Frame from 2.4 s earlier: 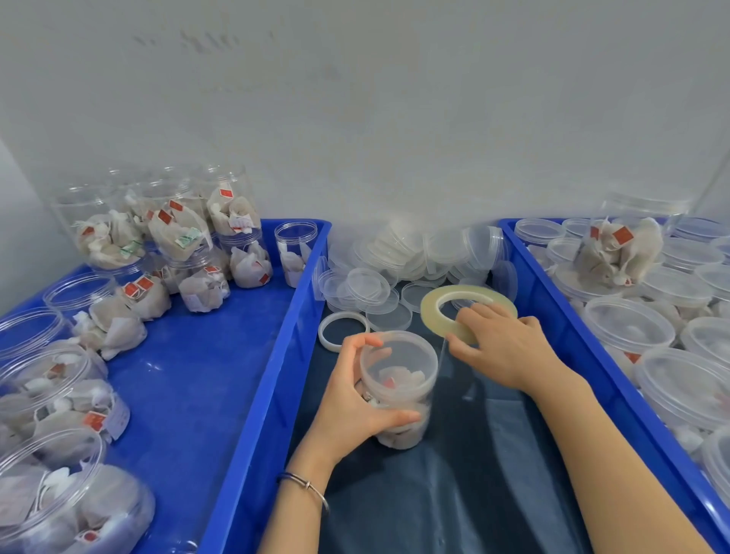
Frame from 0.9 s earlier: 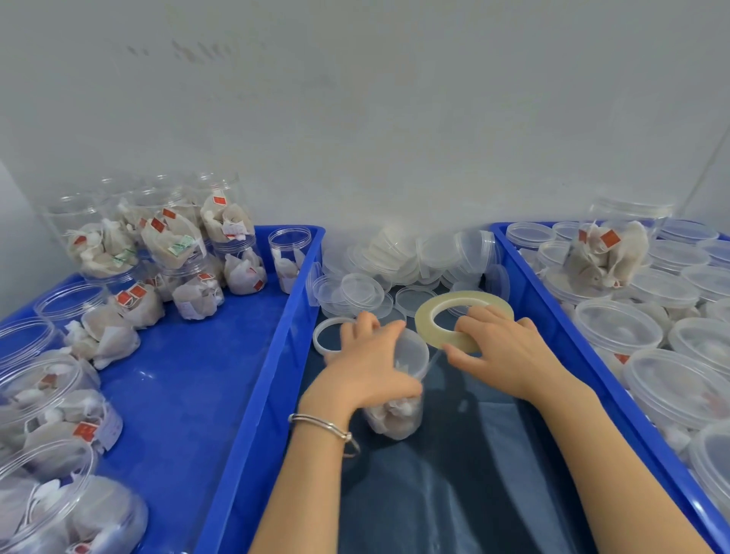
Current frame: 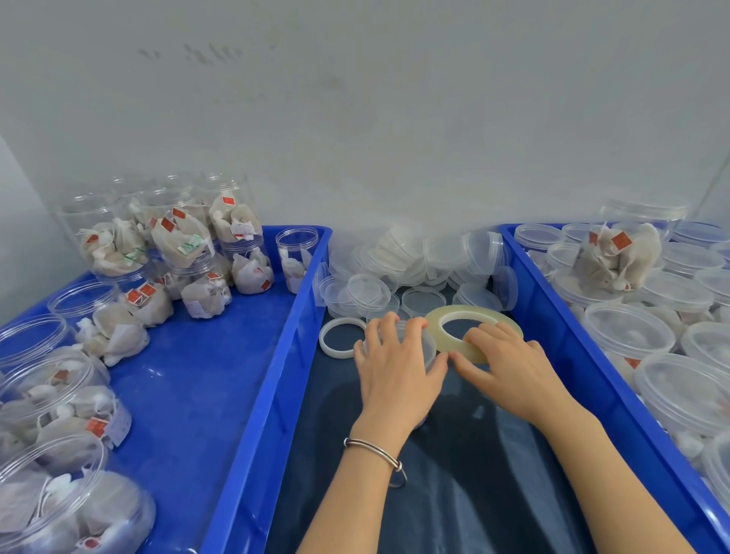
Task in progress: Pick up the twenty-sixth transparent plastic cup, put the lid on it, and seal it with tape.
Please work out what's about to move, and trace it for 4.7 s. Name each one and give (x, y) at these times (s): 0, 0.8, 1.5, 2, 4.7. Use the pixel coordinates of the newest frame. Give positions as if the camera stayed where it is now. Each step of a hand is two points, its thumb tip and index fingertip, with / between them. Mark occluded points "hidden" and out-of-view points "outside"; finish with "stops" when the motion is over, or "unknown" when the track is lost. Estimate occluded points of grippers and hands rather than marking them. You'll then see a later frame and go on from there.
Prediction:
yellowish tape roll: (472, 334) (500, 327) (456, 319) (462, 327) (483, 379)
left hand: (446, 348)/(423, 314) (432, 393)/(422, 318) (444, 348)/(431, 326) (439, 346)/(430, 326) (305, 261)/(301, 249)
right hand: (452, 349)/(474, 362) (473, 351)/(498, 360) (438, 340)/(452, 347) (443, 343)/(458, 353) (346, 267)/(366, 215)

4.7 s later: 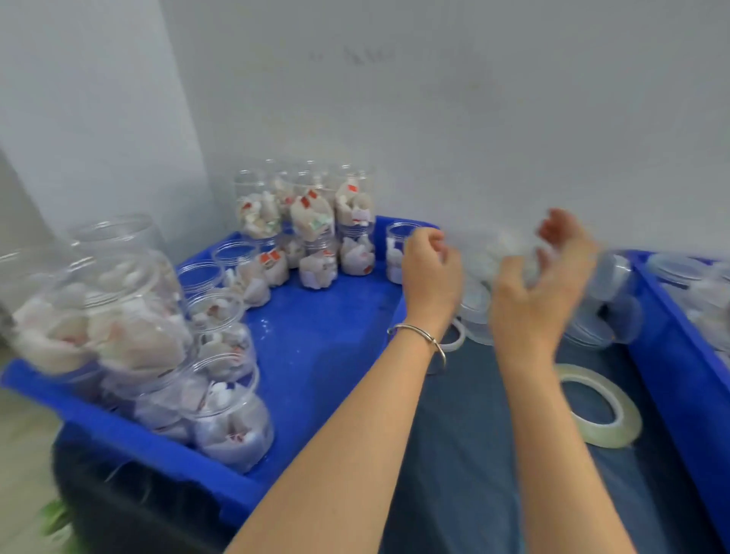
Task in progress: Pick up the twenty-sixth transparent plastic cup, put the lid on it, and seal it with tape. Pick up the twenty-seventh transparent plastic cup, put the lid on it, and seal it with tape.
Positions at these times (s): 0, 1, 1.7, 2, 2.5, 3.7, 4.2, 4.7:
clear plastic cup of sachets: (132, 320) (132, 320) (224, 263) (382, 238) (499, 364) (520, 390) stops
translucent round lid: (523, 314) (523, 314) (523, 314) (523, 314) (523, 314) (523, 354) stops
left hand: (433, 249)/(430, 238) (156, 253)/(107, 226) (260, 258)/(238, 253) (418, 257)/(407, 249) (523, 392)/(494, 379) (532, 389)/(528, 338) unknown
right hand: (483, 259)/(510, 215) (319, 313)/(321, 277) (286, 322)/(311, 256) (379, 285)/(419, 235) (540, 360)/(527, 319) (496, 351)/(506, 329) (490, 375)/(494, 352) (511, 333)/(508, 291)

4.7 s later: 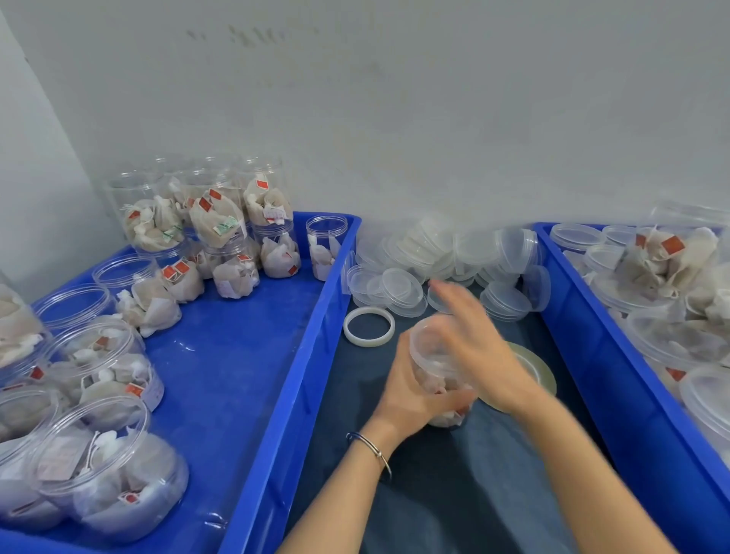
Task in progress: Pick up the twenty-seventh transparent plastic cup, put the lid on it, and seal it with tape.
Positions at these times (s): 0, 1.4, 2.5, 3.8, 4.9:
yellowish tape roll: (518, 377) (518, 377) (518, 377) (521, 326) (576, 316)
left hand: (475, 400)/(446, 332) (479, 383)/(450, 337) (488, 408)/(433, 341) (477, 279)/(480, 276) (504, 285)/(478, 274)
right hand: (422, 327)/(418, 283) (403, 356)/(431, 334) (491, 351)/(494, 321) (516, 356)/(525, 344) (555, 336)/(549, 276)

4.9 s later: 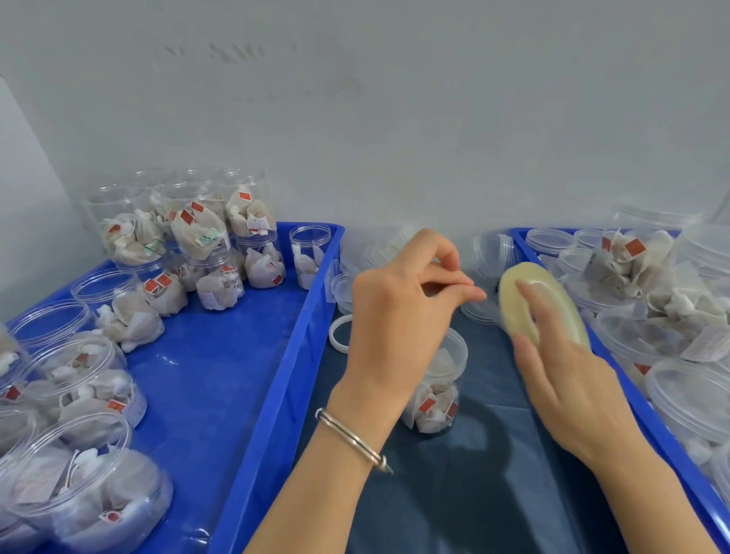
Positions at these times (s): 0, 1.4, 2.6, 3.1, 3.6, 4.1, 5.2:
yellowish tape roll: (543, 316) (523, 363) (503, 366) (505, 329) (476, 323) (493, 340) (472, 331)
clear plastic cup of sachets: (431, 383) (431, 383) (421, 367) (424, 379) (421, 377) (418, 372) (408, 366)
translucent round lid: (435, 353) (435, 353) (424, 336) (426, 351) (424, 348) (419, 343) (412, 337)
left hand: (475, 289)/(449, 279) (404, 373)/(373, 357) (455, 384)/(417, 334) (444, 413)/(417, 353) (432, 408)/(400, 331) (462, 366)/(399, 307) (401, 367)/(438, 318)
right hand: (523, 336)/(517, 279) (474, 379)/(461, 349) (492, 376)/(484, 351) (488, 349)/(501, 355) (467, 345)/(469, 350) (477, 362)/(481, 360) (466, 351)/(485, 359)

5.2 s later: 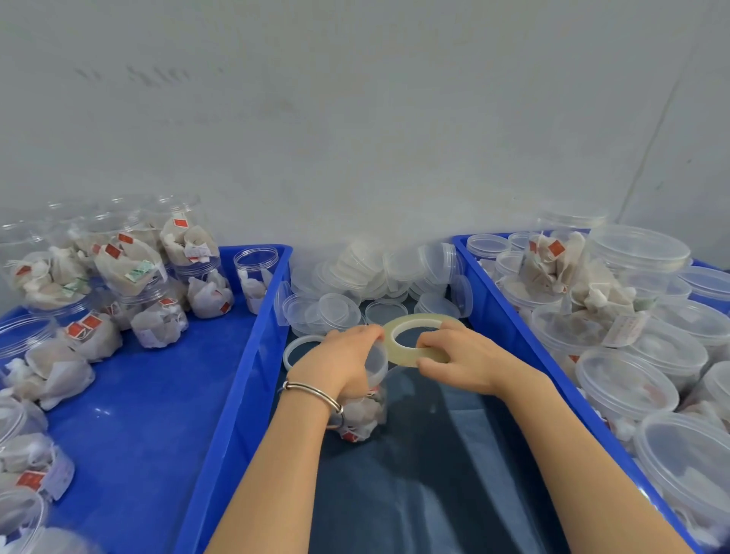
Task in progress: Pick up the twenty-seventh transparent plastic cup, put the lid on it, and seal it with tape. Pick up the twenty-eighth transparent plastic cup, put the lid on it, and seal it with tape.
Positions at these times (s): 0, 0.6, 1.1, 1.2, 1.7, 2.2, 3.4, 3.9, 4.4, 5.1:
yellowish tape roll: (423, 340) (419, 334) (424, 332) (425, 332) (431, 333) (445, 349) (427, 383) stops
clear plastic cup of sachets: (358, 388) (368, 385) (368, 379) (369, 380) (369, 380) (345, 354) hidden hidden (581, 294) (581, 294)
translucent round lid: (359, 359) (367, 353) (368, 350) (369, 349) (369, 349) (343, 320) hidden hidden hidden hidden
left hand: (355, 388)/(388, 333) (413, 363)/(401, 351) (404, 350)/(398, 336) (406, 349)/(397, 337) (405, 351)/(398, 340) (373, 324)/(370, 315) unknown
right hand: (416, 363)/(436, 368) (413, 352)/(430, 360) (410, 351)/(425, 357) (410, 351)/(424, 356) (411, 350)/(427, 360) (417, 356)/(441, 381) unknown

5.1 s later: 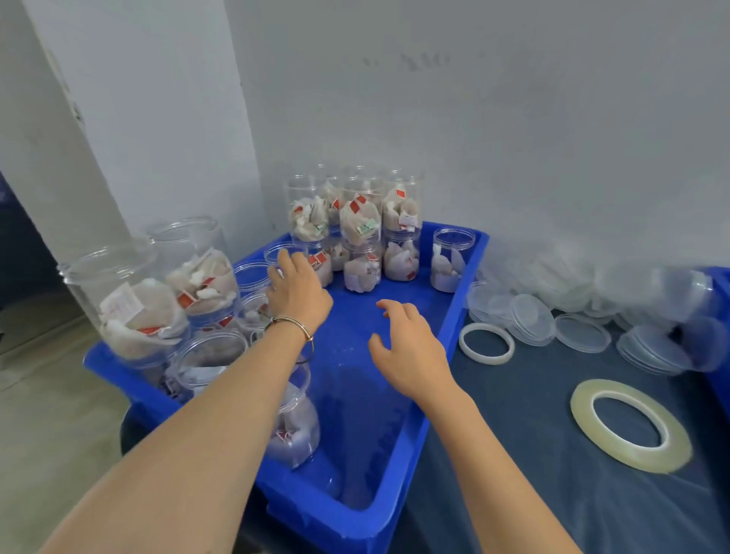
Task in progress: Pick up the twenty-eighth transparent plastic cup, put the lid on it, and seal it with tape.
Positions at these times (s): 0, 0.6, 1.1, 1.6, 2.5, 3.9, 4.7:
clear plastic cup of sachets: (196, 270) (196, 270) (226, 256) (355, 235) (530, 386) (545, 399) (531, 406)
translucent round lid: (582, 334) (582, 334) (582, 334) (582, 334) (582, 334) (589, 323) (546, 373)
left hand: (314, 290)/(298, 262) (217, 240)/(181, 223) (233, 232)/(238, 232) (365, 213)/(367, 206) (570, 415)/(550, 384) (602, 430)/(549, 379) (514, 392)/(507, 387)
right hand: (374, 328)/(381, 294) (368, 330)/(373, 300) (370, 328)/(373, 300) (389, 316)/(425, 264) (598, 381)/(593, 346) (610, 309)/(591, 312) (511, 383)/(524, 358)

